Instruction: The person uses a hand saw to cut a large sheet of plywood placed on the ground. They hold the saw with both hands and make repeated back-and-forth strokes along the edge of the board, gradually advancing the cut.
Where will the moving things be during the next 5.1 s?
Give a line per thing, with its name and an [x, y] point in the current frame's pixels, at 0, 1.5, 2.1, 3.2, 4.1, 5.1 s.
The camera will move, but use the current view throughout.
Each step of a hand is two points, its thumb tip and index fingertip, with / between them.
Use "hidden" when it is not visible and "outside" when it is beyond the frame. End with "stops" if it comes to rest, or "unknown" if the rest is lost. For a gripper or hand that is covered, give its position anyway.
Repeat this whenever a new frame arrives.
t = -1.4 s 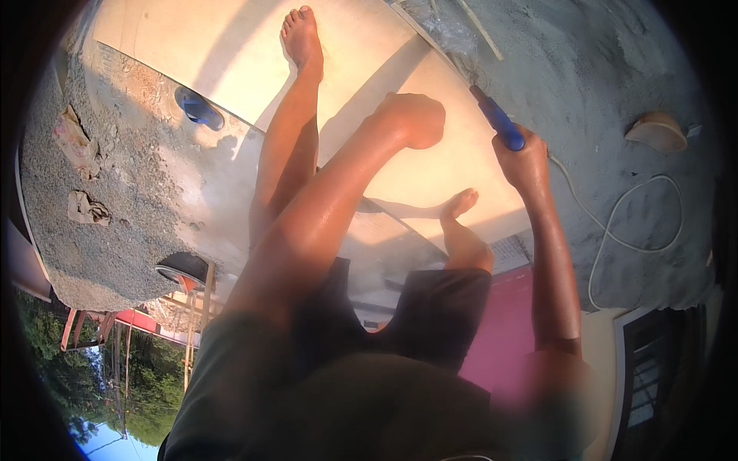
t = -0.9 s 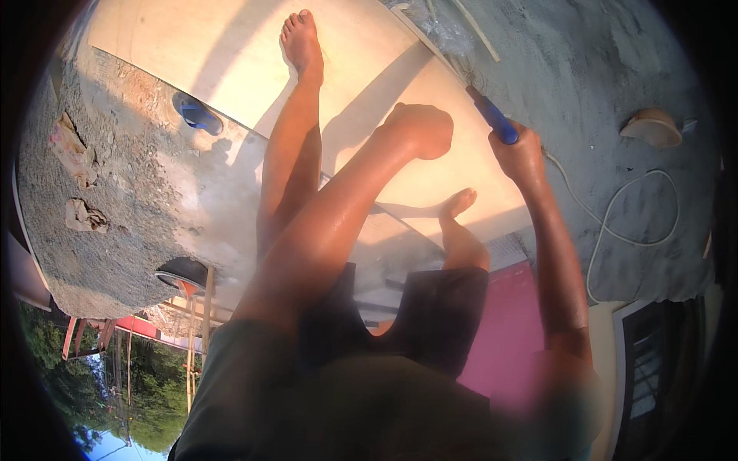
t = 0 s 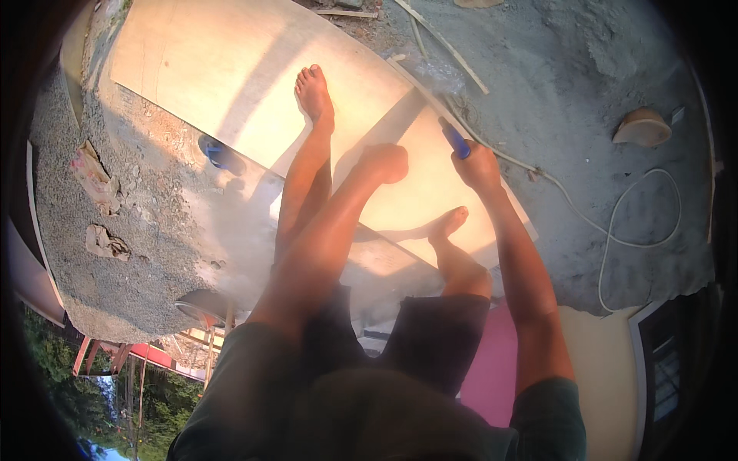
hand saw with blue handle: [451, 134] [434, 141] stops
left hand: [394, 167]/[392, 172] [453, 144]/[445, 143] [388, 227]/[378, 207] [379, 330]/[378, 322] [349, 266]/[347, 255] [368, 290]/[366, 279]
right hand: [457, 154]/[458, 154] [483, 317]/[481, 308] [511, 280]/[507, 269] [278, 198]/[277, 178] [568, 260]/[566, 250] [561, 231]/[559, 219]

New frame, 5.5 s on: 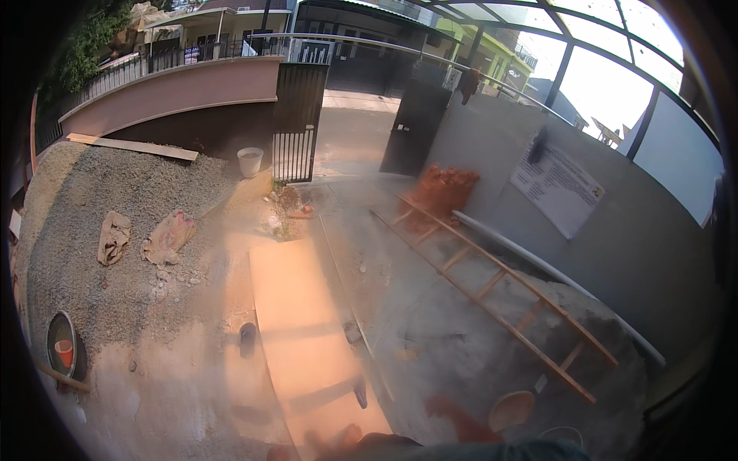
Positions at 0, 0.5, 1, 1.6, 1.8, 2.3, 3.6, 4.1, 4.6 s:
hand saw with blue handle: [360, 392] [360, 392] [360, 392] [360, 392] [360, 392] [360, 392] [373, 381] [374, 386] [374, 389]
left hand: [290, 442]/[289, 441] [282, 396]/[282, 393] [267, 390]/[268, 388] [237, 402]/[238, 400] [230, 415]/[231, 412] [278, 442]/[279, 439] [378, 436]/[379, 434] [380, 430]/[381, 429] [377, 436]/[380, 435]
right hand: [425, 404]/[422, 406] [426, 410]/[423, 413] [412, 416]/[408, 417] [401, 416]/[398, 419] [398, 413]/[397, 417] [411, 430]/[411, 433] [373, 384]/[379, 393] [376, 393]/[379, 398] [377, 397]/[380, 401]

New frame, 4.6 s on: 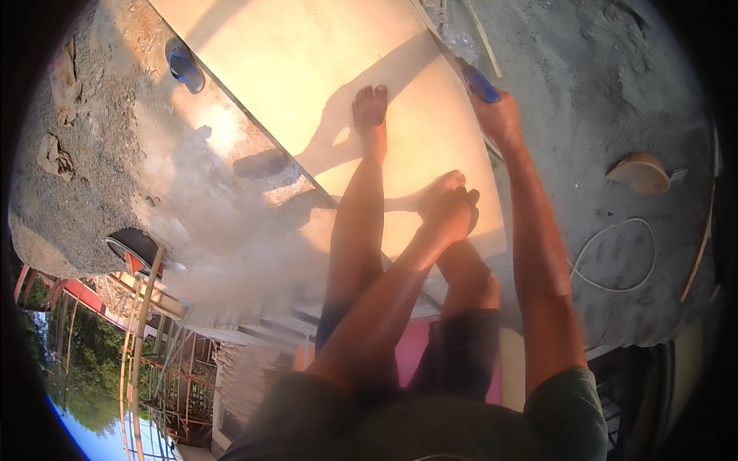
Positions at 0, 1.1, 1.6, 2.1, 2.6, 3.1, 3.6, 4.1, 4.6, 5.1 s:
hand saw with blue handle: [469, 74] [489, 112] [500, 98] [496, 100] [505, 91] [507, 101] [509, 107] [515, 123] [512, 146] [512, 166]
right hand: [476, 99]/[481, 105] [486, 126]/[489, 128] [490, 108]/[494, 116] [484, 115]/[488, 123] [486, 101]/[490, 108] [486, 113]/[489, 121] [487, 113]/[490, 118] [486, 128]/[487, 132] [491, 146]/[494, 152] [493, 163]/[494, 165]

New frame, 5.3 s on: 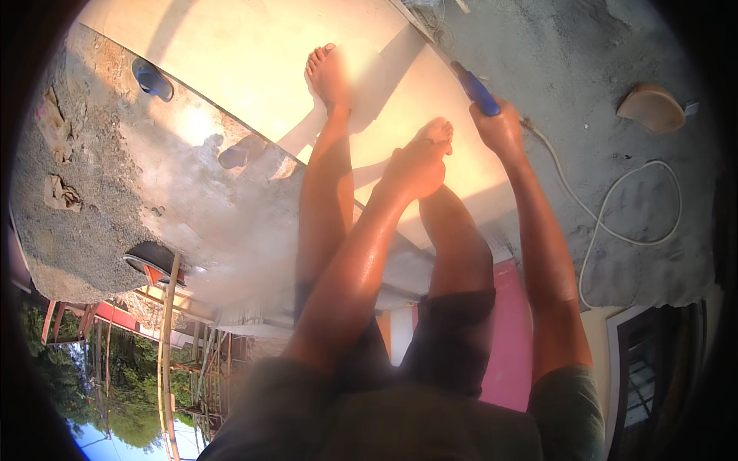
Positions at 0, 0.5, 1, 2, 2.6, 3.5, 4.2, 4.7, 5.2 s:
hand saw with blue handle: [467, 81] [497, 111] [460, 67] [466, 59] [492, 109] [483, 113] [460, 121] [484, 147] [490, 118]
left hand: [436, 157]/[446, 147] [445, 187]/[452, 177] [471, 199]/[475, 191] [495, 218]/[493, 202] [477, 207]/[482, 202] [471, 213]/[475, 199] [261, 321]/[260, 311] [408, 237]/[412, 224] [486, 256]/[488, 248]
right hand: [475, 105]/[480, 109] [503, 133]/[505, 135] [469, 90]/[475, 95] [476, 78]/[481, 85] [497, 127]/[501, 129] [493, 138]/[496, 140] [467, 124]/[465, 130] [488, 166]/[489, 163] [482, 136]/[483, 135]

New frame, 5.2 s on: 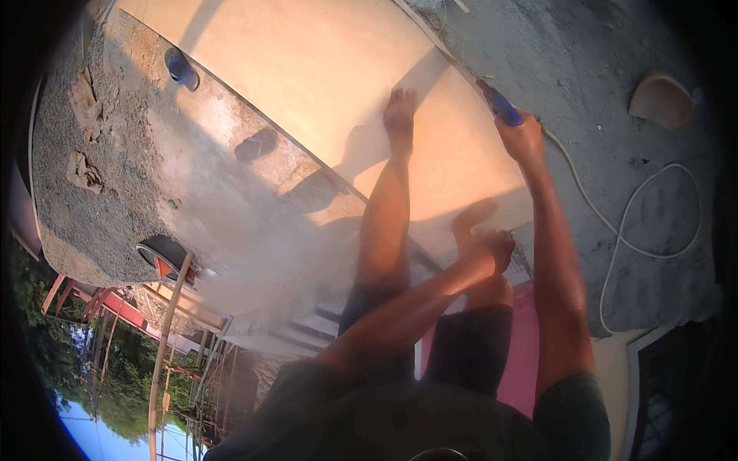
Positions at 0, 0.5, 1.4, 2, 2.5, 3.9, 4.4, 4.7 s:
hand saw with blue handle: [491, 96] [490, 96] [493, 104] [508, 125] [505, 124] [517, 133] [506, 115] [500, 107]
left hand: [499, 251]/[501, 243] [512, 251]/[514, 245] [507, 259]/[514, 252] [510, 254]/[515, 247] [506, 253]/[508, 246] [499, 251]/[504, 248] [507, 254]/[511, 246] [507, 250]/[510, 246]
right hand: [484, 113]/[487, 115] [498, 115]/[504, 117] [499, 124]/[503, 128] [509, 141]/[511, 146] [510, 136]/[511, 142] [520, 147]/[522, 150] [508, 133]/[512, 138] [508, 129]/[511, 134]

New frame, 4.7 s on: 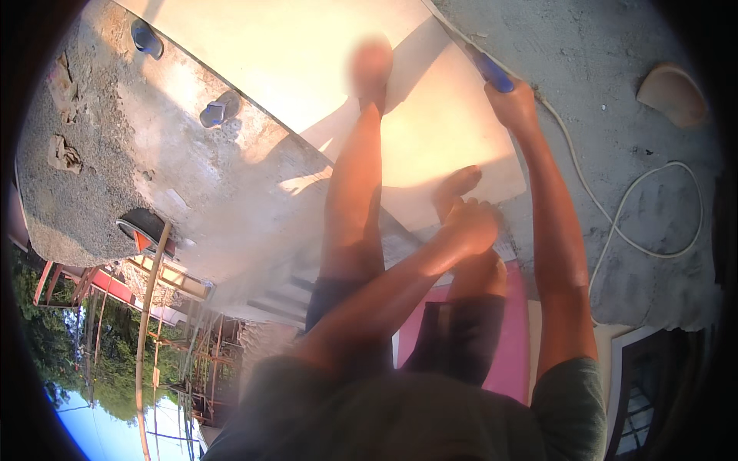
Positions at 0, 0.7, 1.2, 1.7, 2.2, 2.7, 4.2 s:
hand saw with blue handle: [484, 63] [499, 100] [505, 100] [511, 118] [513, 122] [506, 110] [489, 104]
left hand: [485, 230]/[491, 224] [489, 228]/[493, 225] [487, 229]/[492, 224] [488, 228]/[492, 223] [487, 227]/[493, 220] [489, 230]/[495, 221] [318, 411]/[318, 398]
right hand: [493, 88]/[496, 95] [508, 120]/[510, 127] [510, 121]/[514, 129] [514, 137]/[516, 140] [514, 143]/[515, 149] [510, 133]/[512, 137] [494, 122]/[501, 117]

